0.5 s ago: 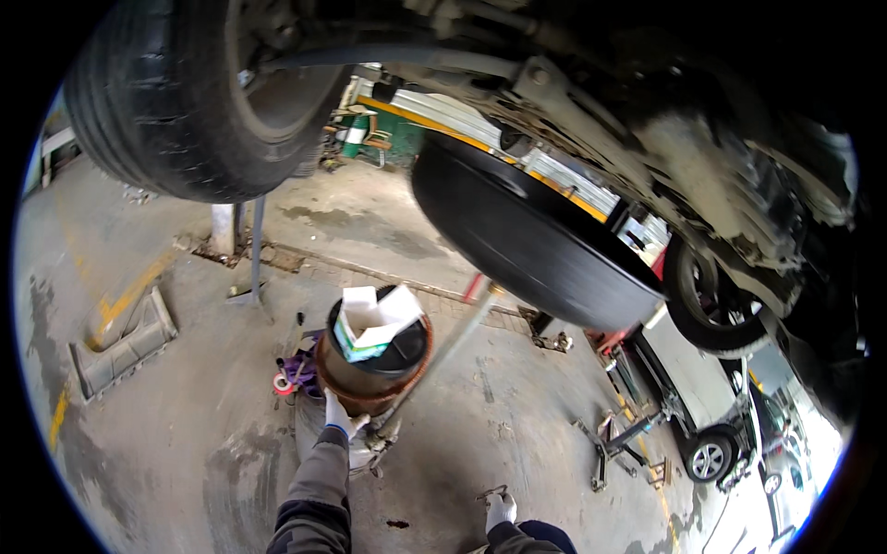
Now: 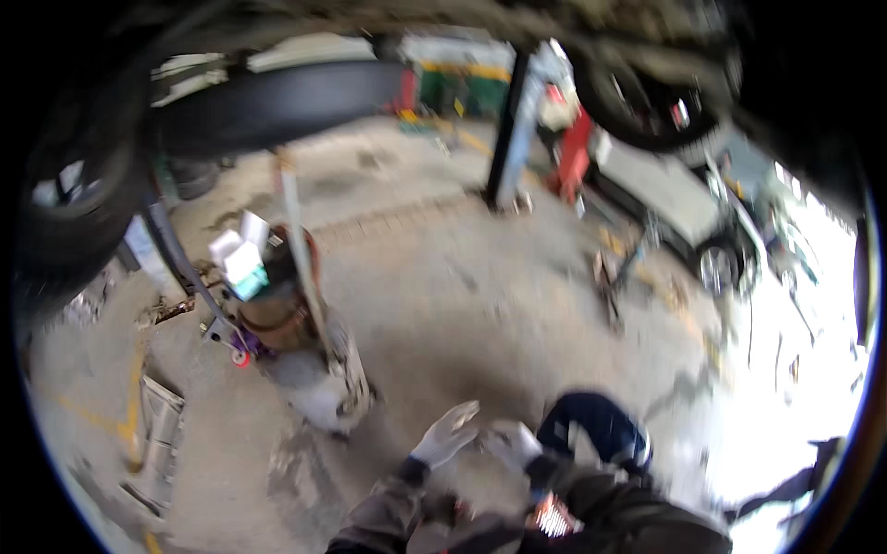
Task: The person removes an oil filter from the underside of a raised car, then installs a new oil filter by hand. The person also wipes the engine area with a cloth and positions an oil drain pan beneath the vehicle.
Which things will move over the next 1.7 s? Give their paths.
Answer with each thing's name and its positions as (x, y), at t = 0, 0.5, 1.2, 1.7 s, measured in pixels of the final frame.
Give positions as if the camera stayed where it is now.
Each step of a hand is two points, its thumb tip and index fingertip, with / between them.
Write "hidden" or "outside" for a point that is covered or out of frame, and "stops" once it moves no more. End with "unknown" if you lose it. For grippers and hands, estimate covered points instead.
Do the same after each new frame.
metal oil filter wrench: (485, 439) (476, 429) (697, 191) outside
left hand: (459, 424)/(462, 409) (459, 397)/(475, 412) (711, 131)/(714, 84) outside
right hand: (488, 433)/(488, 436) (470, 469)/(462, 451) (680, 264)/(716, 214) (685, 52)/(693, 7)

